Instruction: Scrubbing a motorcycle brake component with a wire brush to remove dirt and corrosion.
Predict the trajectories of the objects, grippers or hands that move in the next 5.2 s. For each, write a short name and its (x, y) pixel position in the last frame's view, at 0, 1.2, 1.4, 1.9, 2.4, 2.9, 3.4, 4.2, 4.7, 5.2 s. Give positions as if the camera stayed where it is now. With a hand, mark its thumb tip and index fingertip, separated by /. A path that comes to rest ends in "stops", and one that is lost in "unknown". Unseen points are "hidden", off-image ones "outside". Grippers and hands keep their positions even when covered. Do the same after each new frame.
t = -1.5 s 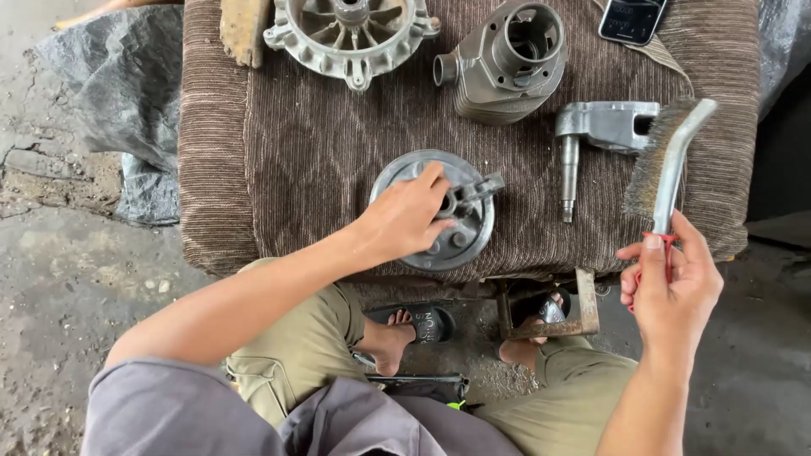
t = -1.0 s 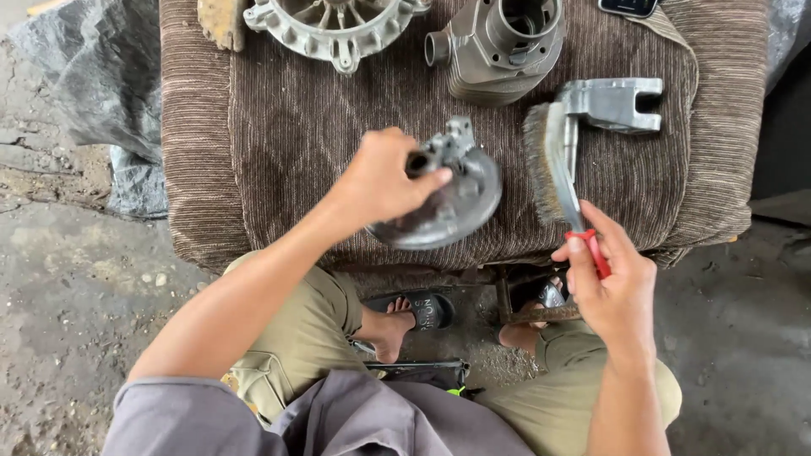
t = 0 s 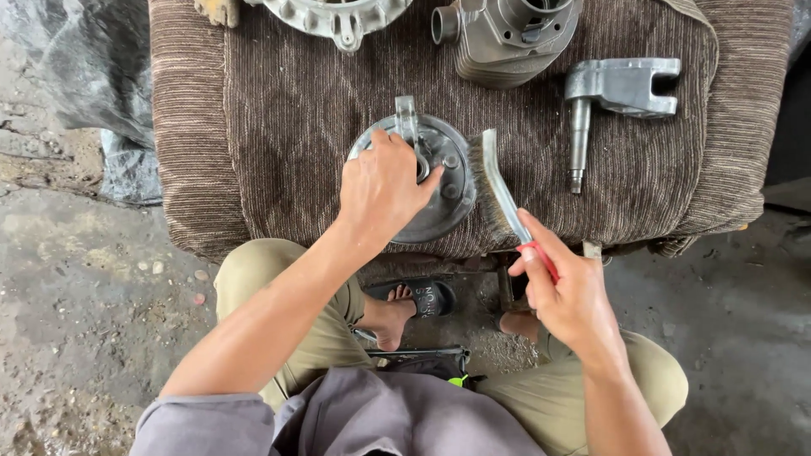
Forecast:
round metal brake backing plate: (412, 179) (411, 185) (410, 187) (414, 188) (409, 186) (409, 185) (435, 195) (436, 197) (426, 175) (423, 173)
wire brush with red handle: (512, 218) (482, 209) (482, 217) (484, 184) (483, 182) (493, 191) (519, 190) (516, 187) (522, 172) (479, 175)
left hand: (444, 165)/(392, 158) (414, 120)/(390, 122) (418, 128)/(391, 120) (428, 135)/(391, 102) (438, 155)/(401, 94) (411, 205)/(415, 131) (454, 204)/(408, 161) (447, 224)/(436, 166) (441, 192)/(414, 150) (440, 203)/(422, 161)
right hand: (529, 253)/(523, 212) (485, 250)/(495, 205) (486, 262)/(493, 218) (502, 222)/(492, 188) (492, 221)/(492, 178) (505, 230)/(498, 188) (531, 237)/(533, 183) (532, 227)/(532, 184) (537, 219)/(539, 170) (482, 223)/(485, 173)

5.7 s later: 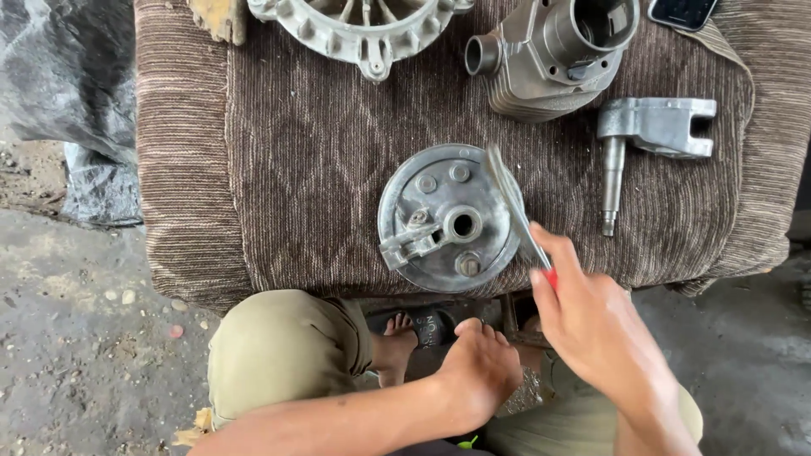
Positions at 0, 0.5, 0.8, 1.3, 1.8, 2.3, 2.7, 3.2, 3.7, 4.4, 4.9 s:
round metal brake backing plate: (452, 218) (457, 220) (455, 222) (457, 224) (470, 220) (481, 218) (477, 217) (484, 208) (488, 206) stops
wire brush with red handle: (525, 231) (518, 233) (476, 278) (465, 281) (565, 253) (526, 244) (515, 249) (516, 257) (555, 280) (504, 281) (524, 281)
left hand: (484, 368)/(489, 356) (416, 267)/(386, 236) (361, 254)/(377, 262) (392, 265)/(401, 282) (439, 288)/(449, 310) (442, 285)/(449, 304) (437, 278)/(444, 300) (461, 288)/(461, 304) (512, 317)/(477, 336) (502, 292)/(509, 322) (503, 289)/(511, 320)
right hand: (537, 278)/(532, 233) (541, 267)/(527, 214) (500, 314)/(485, 256) (478, 314)/(463, 254) (554, 295)/(571, 242) (524, 275)/(544, 226) (511, 274)/(533, 220) (518, 289)/(531, 231) (559, 303)/(566, 270) (546, 290)/(512, 272) (550, 296)/(529, 272)

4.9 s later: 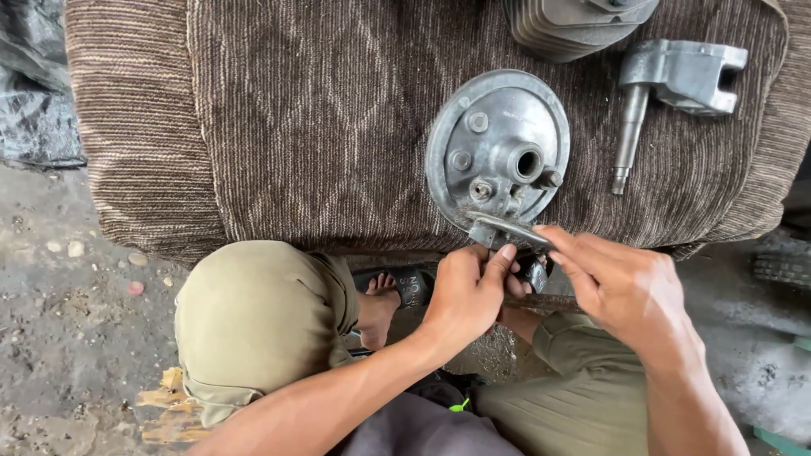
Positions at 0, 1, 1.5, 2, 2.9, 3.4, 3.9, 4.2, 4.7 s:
wire brush with red handle: (535, 238) (590, 198) (550, 208) (560, 222) (550, 207) (558, 207) (556, 231) (600, 190) (599, 194)
right hand: (562, 254)/(542, 228) (599, 222)/(597, 186) (568, 231)/(564, 200) (582, 247)/(575, 213) (573, 234)/(563, 202) (578, 230)/(563, 196) (583, 252)/(571, 223) (614, 215)/(620, 157) (609, 232)/(620, 173)

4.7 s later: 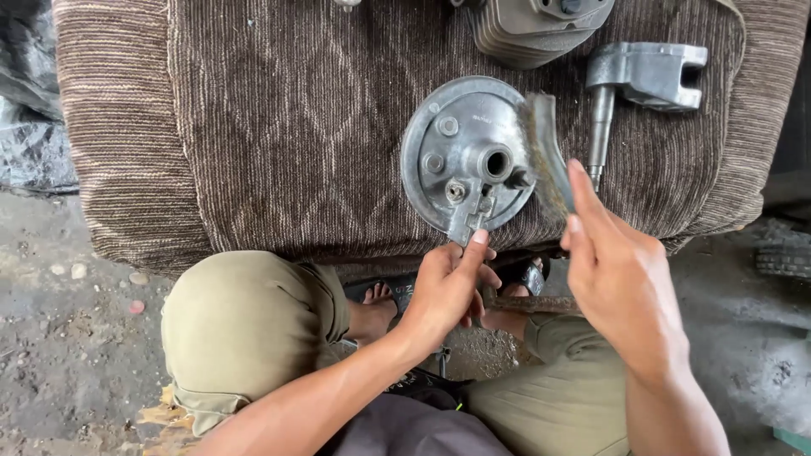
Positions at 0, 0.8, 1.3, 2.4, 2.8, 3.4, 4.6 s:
wire brush with red handle: (560, 187) (540, 168) (501, 184) (506, 197) (526, 178) (514, 193) (505, 254)
left hand: (482, 232)/(497, 267) (480, 232)/(496, 265) (486, 237)/(500, 263) (464, 227)/(500, 258) (461, 228)/(499, 260) (463, 228)/(503, 260) (452, 220)/(495, 278)
right hand: (573, 224)/(578, 166) (557, 205)/(556, 147) (531, 222)/(517, 165) (539, 231)/(521, 174) (550, 220)/(541, 161) (543, 234)/(525, 174) (499, 303)/(523, 253)

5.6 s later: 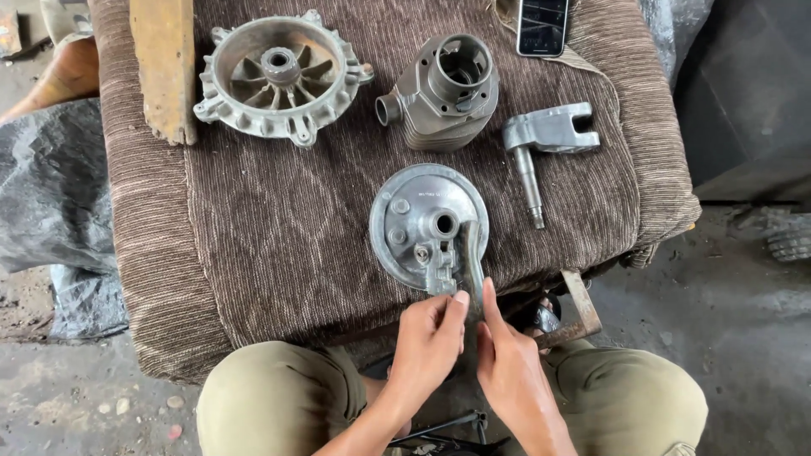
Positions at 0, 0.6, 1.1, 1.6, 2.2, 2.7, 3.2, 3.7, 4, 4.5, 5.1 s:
wire brush with red handle: (478, 291) (475, 268) (473, 274) (470, 257) (464, 280) (467, 267) (466, 262) (466, 255) (480, 353) (478, 311) (457, 340)
left hand: (463, 293)/(454, 341) (460, 287)/(431, 288) (446, 307)/(421, 319) (418, 316)/(420, 322) (439, 314)/(420, 321) (435, 314)/(421, 319) (418, 316)/(419, 318) (421, 317)/(419, 318) (443, 312)/(418, 319) stops
right hand: (481, 335)/(491, 280) (472, 307)/(489, 252) (466, 313)/(483, 260) (465, 291)/(485, 239) (460, 327)/(480, 273) (462, 300)/(482, 251) (459, 297)/(482, 246) (461, 288)/(481, 236) (478, 388)/(495, 338) (468, 337)/(492, 291) (445, 381)/(475, 324)

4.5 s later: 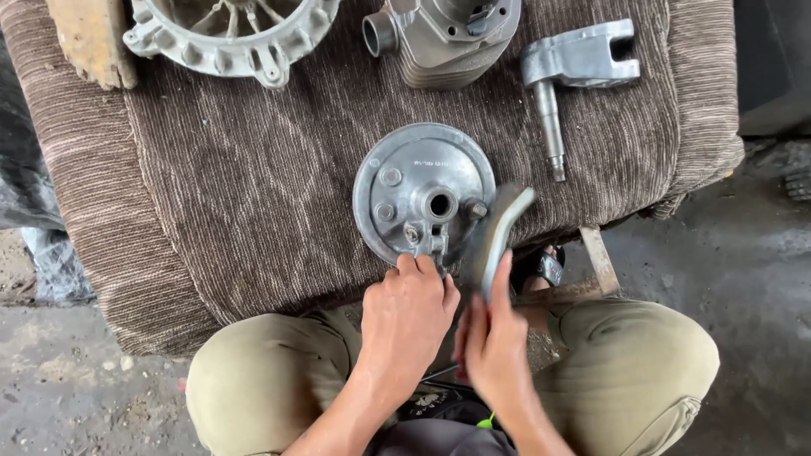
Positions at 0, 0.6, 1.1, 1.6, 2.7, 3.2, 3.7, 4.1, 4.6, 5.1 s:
wire brush with red handle: (487, 276) (463, 306) (525, 282) (499, 292) (502, 307) (483, 290) (474, 286) (475, 274) (473, 287) hidden
left hand: (445, 276)/(423, 282) (447, 276)/(421, 284) (448, 275)/(420, 284) (447, 275)/(419, 286) (450, 274)/(421, 280) (461, 267)/(419, 281) (450, 264)/(419, 278) stops
right hand: (476, 304)/(503, 254) (451, 348)/(483, 288) (540, 317)/(536, 264) (522, 337)/(512, 286) (497, 339)/(514, 288) (487, 331)/(496, 288) (485, 327)/(486, 281) (483, 316)/(490, 270) (484, 326)/(487, 283) unknown

